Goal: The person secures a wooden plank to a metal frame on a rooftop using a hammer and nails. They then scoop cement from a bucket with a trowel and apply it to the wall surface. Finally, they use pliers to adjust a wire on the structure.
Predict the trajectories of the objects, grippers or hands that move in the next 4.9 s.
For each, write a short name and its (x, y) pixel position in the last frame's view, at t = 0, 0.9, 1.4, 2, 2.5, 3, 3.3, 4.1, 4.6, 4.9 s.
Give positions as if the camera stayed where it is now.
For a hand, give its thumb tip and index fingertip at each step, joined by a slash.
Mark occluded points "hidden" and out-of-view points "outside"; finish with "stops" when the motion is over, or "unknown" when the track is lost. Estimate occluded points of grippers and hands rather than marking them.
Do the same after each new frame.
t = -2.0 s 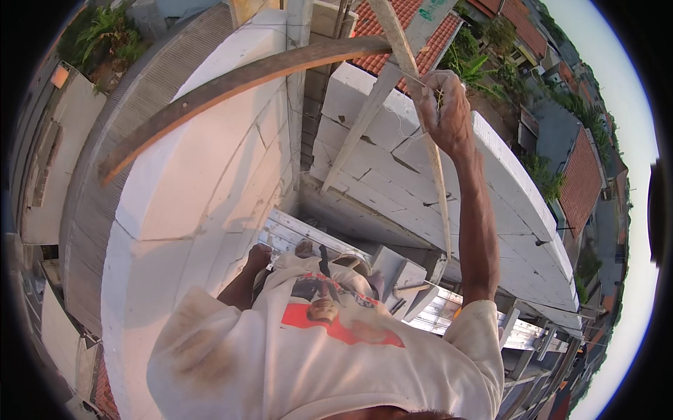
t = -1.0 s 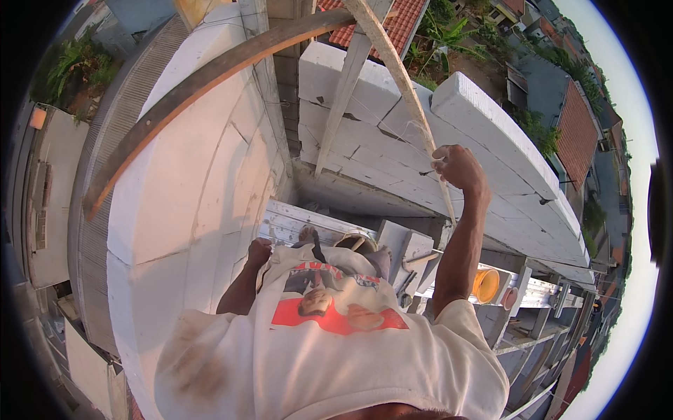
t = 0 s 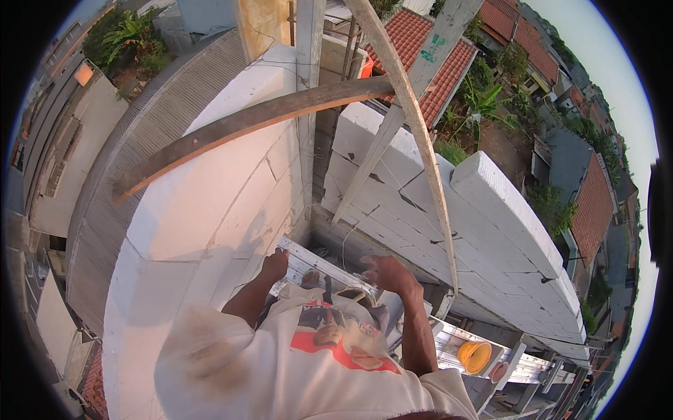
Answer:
left hand: (284, 263)/(284, 255) (285, 289)/(284, 284) (288, 292)/(286, 288) (290, 158)/(287, 139) (315, 96)/(305, 66) (307, 106)/(306, 75) (308, 105)/(313, 77) (310, 92)/(299, 82) (311, 93)/(301, 85) (314, 88)/(302, 85)
right hand: (369, 275)/(366, 264) (385, 297)/(383, 290) (373, 255)/(373, 245) (324, 109)/(321, 106) (350, 91)/(336, 92) (337, 95)/(334, 91) (331, 105)/(336, 102) (320, 122)/(320, 115) (319, 122)/(320, 112) (336, 103)/(334, 98)

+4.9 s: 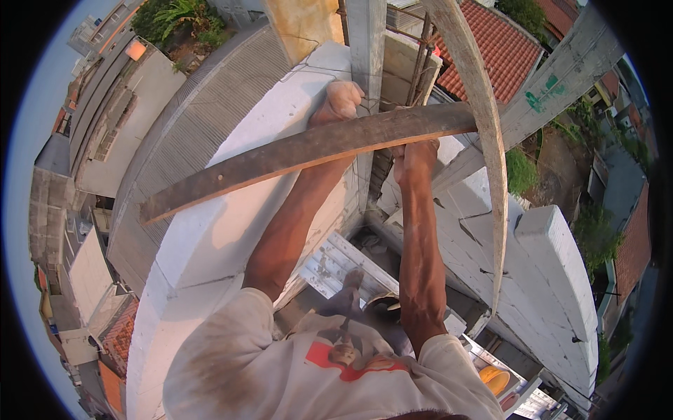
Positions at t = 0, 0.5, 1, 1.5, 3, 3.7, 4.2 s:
left hand: (370, 107)/(356, 103) (367, 112)/(354, 105) (355, 128)/(347, 101) (357, 113)/(364, 88) (337, 112)/(359, 91) (370, 132)/(367, 107) (378, 197)/(374, 170)
right hand: (397, 121)/(396, 114) (390, 134)/(393, 129) (381, 142)/(381, 139) (384, 126)/(377, 122) (401, 103)/(401, 99) (359, 180)/(355, 154) (526, 223)/(546, 205)

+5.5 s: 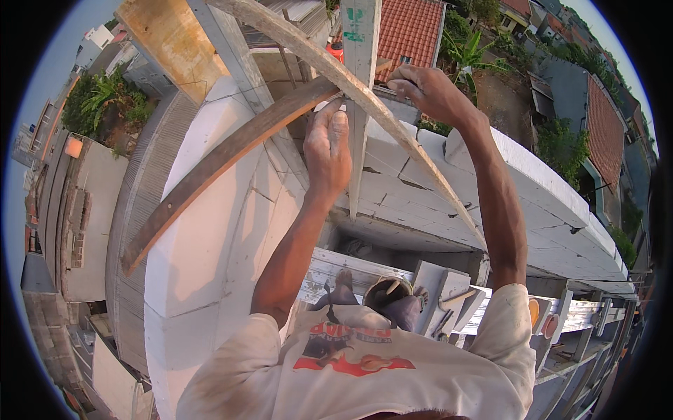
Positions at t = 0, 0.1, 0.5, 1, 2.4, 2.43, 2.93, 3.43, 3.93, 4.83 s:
thin metal tie wire: (363, 90) (371, 90) (368, 84) (365, 79) (376, 92) (377, 91) (379, 93) (387, 99) (357, 99) hidden
left hand: (342, 115)/(337, 103) (344, 107)/(340, 94) (344, 93)/(347, 82) (344, 94)/(342, 85) (347, 95)/(352, 87) (348, 95)/(352, 86) (347, 95)/(353, 86) (355, 97)/(359, 89) (348, 100)/(346, 84) (286, 94)/(290, 88)
right hand: (396, 82)/(395, 84) (402, 82)/(402, 88) (398, 89)/(400, 87) (383, 71)/(384, 78) (410, 98)/(402, 96) (410, 101)/(404, 98) (411, 103)/(406, 99) (424, 107)/(419, 106) (406, 80)/(390, 69) (432, 153)/(433, 136)

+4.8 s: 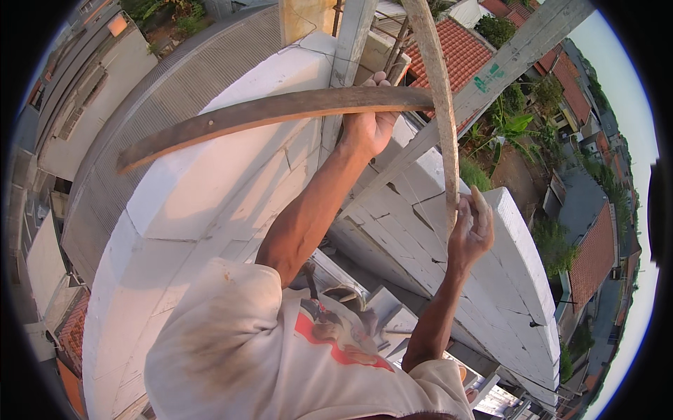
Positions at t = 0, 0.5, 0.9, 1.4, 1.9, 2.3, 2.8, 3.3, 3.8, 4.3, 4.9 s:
dark wooden plank: (292, 106) (292, 106) (287, 107) (278, 103) (283, 101) (283, 100) (298, 95) (303, 99) (298, 91) (299, 95) (294, 85)
thin metal tie wire: hidden hidden hidden (217, 141) (236, 99) (231, 105) (230, 104) (220, 112) (225, 105) (220, 96) (229, 90)
left hand: (370, 83)/(376, 79) (308, 208)/(314, 210) (262, 239)/(263, 233) (191, 186)/(164, 176) (196, 167)/(165, 135) (198, 166)/(163, 141) (200, 167)/(163, 139) (198, 167)/(161, 146) (197, 169)/(159, 144) stops
right hand: (464, 203)/(473, 190) (390, 172)/(395, 154) (413, 99)/(389, 87) (435, 69)/(418, 77) (433, 65)/(420, 75) (437, 67)/(419, 68) (434, 97)/(412, 70) (458, 97)/(452, 78) (478, 87)/(474, 68) (481, 82)/(475, 67) (479, 73)/(473, 61)

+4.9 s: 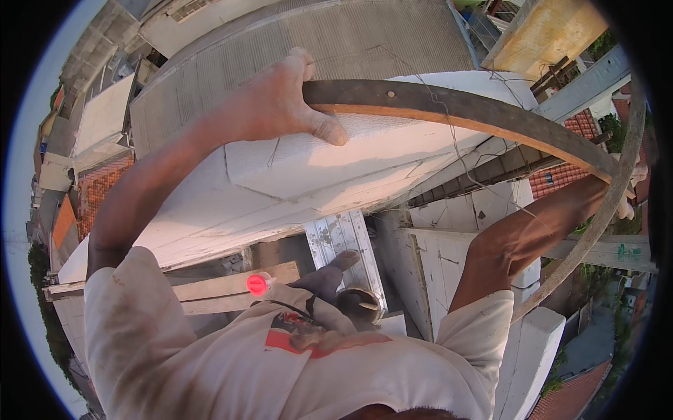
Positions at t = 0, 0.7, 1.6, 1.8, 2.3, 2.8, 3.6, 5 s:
dark wooden plank: (468, 110) (474, 126) (362, 225) (373, 288) (325, 301) (341, 248) (348, 229) (342, 240)
thin metal tie wire: (423, 82) (434, 86) (181, 278) (202, 279) hidden hidden hidden hidden
left hand: (340, 149)/(304, 78) (342, 147)/(314, 67) (169, 310)/(122, 241) (207, 330)/(184, 292) (267, 335)/(257, 325) (309, 270)/(304, 262) (312, 244)/(301, 235) (355, 311)/(351, 308)
right hand: (604, 201)/(606, 186) (608, 208)/(608, 196) (549, 186)/(544, 189) (527, 215)/(510, 209) (389, 284)/(388, 280) (379, 345)/(388, 339) (376, 347)/(380, 347) (369, 301)/(366, 307)

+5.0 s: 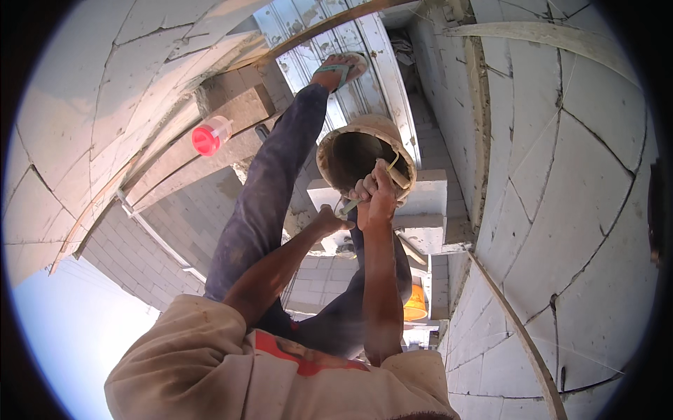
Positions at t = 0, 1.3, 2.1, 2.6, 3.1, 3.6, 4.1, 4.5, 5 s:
cement bucket with yellow handle: (364, 160) (386, 189) hidden hidden (286, 274) (173, 240) (193, 273) (194, 411) hidden
metal trowel: (393, 174) (408, 180) (459, 334) hidden hidden hidden hidden hidden hidden
left hand: (358, 171)/(352, 161) (330, 181)/(338, 148) unknown
right hand: (380, 161)/(374, 173) (408, 207)/(426, 186) (371, 367)/(380, 343) outside unknown

